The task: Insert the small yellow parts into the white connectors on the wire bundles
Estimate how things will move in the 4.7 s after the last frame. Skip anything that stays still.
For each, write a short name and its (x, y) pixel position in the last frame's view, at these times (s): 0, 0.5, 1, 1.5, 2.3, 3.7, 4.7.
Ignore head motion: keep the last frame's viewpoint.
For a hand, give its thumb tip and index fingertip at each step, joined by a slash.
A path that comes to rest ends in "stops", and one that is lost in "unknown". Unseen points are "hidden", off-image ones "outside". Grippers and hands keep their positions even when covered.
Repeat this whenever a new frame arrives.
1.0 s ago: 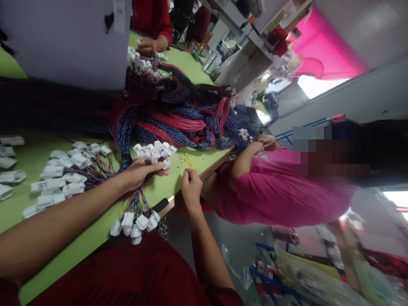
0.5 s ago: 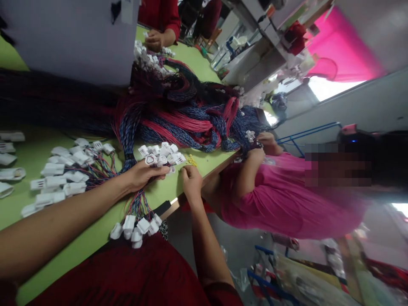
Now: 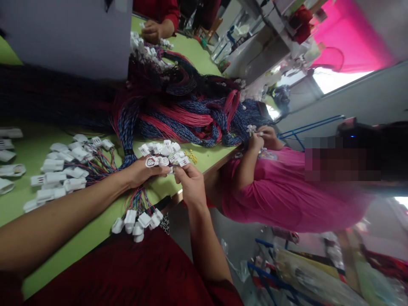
white wired connector: (171, 169) (171, 171) (170, 171) (170, 172) (171, 173) (163, 196) (163, 196)
left hand: (170, 169)/(165, 171) (173, 172)/(167, 171) (172, 171)/(168, 170) (171, 171)/(166, 171) (171, 172)/(163, 175) (176, 167)/(164, 172) (174, 170)/(172, 168)
right hand: (176, 168)/(177, 174) (175, 169)/(175, 167) (174, 168)/(174, 165) (174, 169)/(175, 168) (174, 175)/(172, 170) (191, 168)/(188, 162) (183, 170)/(182, 174)

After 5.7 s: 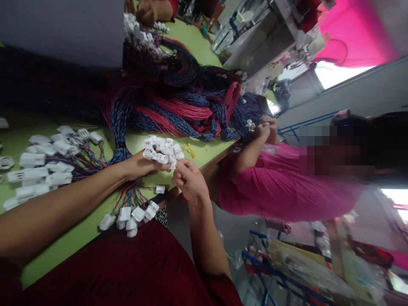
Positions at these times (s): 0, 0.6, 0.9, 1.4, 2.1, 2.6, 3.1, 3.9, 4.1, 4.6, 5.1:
white wired connector: (173, 165) (174, 162) (177, 167) (171, 182) stops
white wired connector: hidden hidden hidden hidden (170, 155) (172, 159) (171, 163) (171, 166) (171, 165) (171, 168) (168, 192)
small yellow insert: hidden hidden hidden hidden hidden (182, 159) (174, 163) (172, 167) hidden hidden hidden
left hand: (172, 166)/(170, 165) (171, 165)/(169, 162) (173, 168)/(174, 162) (170, 150)/(168, 163) (171, 157)/(170, 158) (172, 162)/(169, 158) (171, 164)/(167, 163) (173, 165)/(174, 159) (172, 166)/(174, 159) (167, 154)/(168, 153) (170, 161)/(169, 163)
right hand: (178, 162)/(180, 166) (176, 165)/(178, 164) (177, 162)/(177, 164) (173, 180)/(171, 175) (188, 155)/(186, 153) (183, 159)/(183, 162) (175, 164)/(176, 166) (174, 165)/(176, 165) (173, 168)/(176, 166) (170, 168)/(172, 165) (181, 157)/(180, 152)

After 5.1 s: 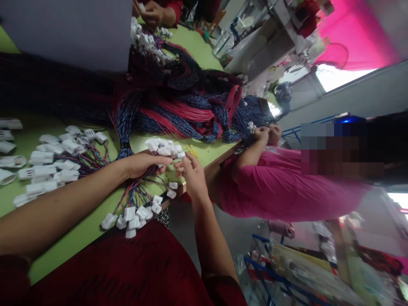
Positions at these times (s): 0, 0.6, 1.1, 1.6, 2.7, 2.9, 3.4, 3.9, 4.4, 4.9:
white wired connector: hidden hidden hidden hidden (175, 152) (175, 153) (176, 157) (177, 160) (177, 161) (173, 181)
small yellow insert: hidden hidden hidden hidden (188, 152) (186, 155) (181, 158) hidden hidden hidden
left hand: (173, 161)/(172, 163) (168, 160)/(173, 159) (173, 172)/(176, 164) (176, 161)/(172, 160) (173, 148)/(167, 153) (174, 154)/(167, 154) (174, 158)/(173, 153) (175, 161)/(171, 152) (177, 161)/(174, 153) (172, 157)/(171, 163)

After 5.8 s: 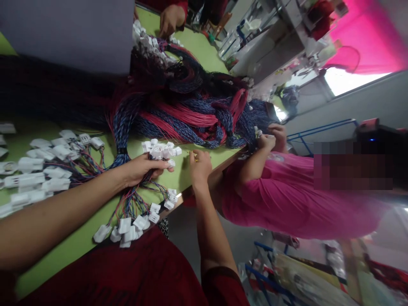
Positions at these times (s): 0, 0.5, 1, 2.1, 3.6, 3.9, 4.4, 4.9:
bunch of wired white connectors: (161, 152) (164, 155) (165, 160) (165, 161) (162, 156) (163, 159) (165, 162) (164, 163)
white wired connector: (171, 165) (174, 167) (172, 169) (173, 171) (175, 181) (175, 181) (175, 181) hidden
small yellow insert: hidden (186, 158) (178, 172) hidden hidden hidden hidden hidden
small yellow insert: hidden hidden hidden hidden hidden (195, 167) (185, 173) (178, 177)
left hand: (171, 166)/(170, 166) (175, 169)/(174, 162) (175, 175)/(173, 168) (178, 178)/(177, 165) (174, 174)/(170, 168) (174, 177)/(173, 169) (178, 178)/(175, 173) (169, 181)/(172, 176)
right hand: (192, 153)/(191, 153) (187, 159)/(185, 160) (180, 172)/(180, 174) (177, 175)/(180, 172) (198, 169)/(194, 166) (196, 170)/(193, 167) (187, 175)/(187, 175) (181, 178)/(178, 179)

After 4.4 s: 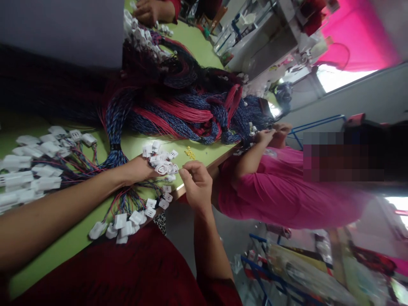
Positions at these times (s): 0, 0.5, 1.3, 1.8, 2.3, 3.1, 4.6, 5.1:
white wired connector: (173, 169) (170, 171) (168, 171) (169, 170) (172, 179) hidden hidden hidden
left hand: (173, 173)/(170, 169) (165, 177)/(167, 172) (171, 175)/(171, 169) (171, 173)/(171, 170) (173, 173)/(170, 172) (169, 172)/(168, 174) (170, 174)/(165, 176) (170, 174)/(166, 172)
right hand: (182, 171)/(183, 171) (177, 173)/(174, 175) (176, 175)/(171, 172) (173, 178)/(171, 171) (177, 175)/(179, 168) (173, 171)/(180, 156) (178, 175)/(176, 170) (194, 165)/(191, 165)

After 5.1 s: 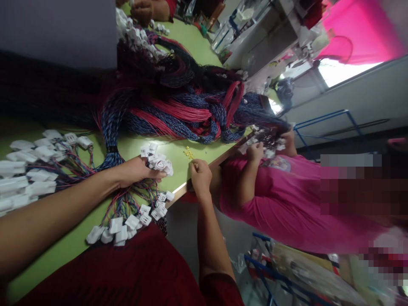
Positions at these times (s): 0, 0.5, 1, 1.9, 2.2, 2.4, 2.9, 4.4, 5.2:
bunch of wired white connectors: (157, 159) (154, 159) (152, 159) (153, 157) (151, 157) (152, 157) (143, 145) (152, 157) (138, 146)
white wired connector: (168, 169) (168, 171) (166, 169) (167, 168) (165, 167) (165, 167) (160, 188) hidden hidden
small yellow insert: (191, 162) (177, 170) (171, 170) hidden hidden hidden hidden hidden hidden
left hand: (167, 175)/(163, 173) (166, 174)/(166, 169) (169, 175)/(165, 170) (168, 173)/(164, 168) (166, 174)/(163, 168) (168, 175)/(165, 169) (162, 153)/(157, 158) (167, 169)/(166, 168) (157, 157)/(152, 156)
right hand: (193, 164)/(190, 164) (180, 172)/(178, 172) (173, 171)/(173, 171) (176, 175)/(170, 170) (172, 176)/(166, 172) (168, 174)/(166, 176) (169, 185)/(168, 191) (196, 161)/(194, 159) (194, 154)/(194, 155)

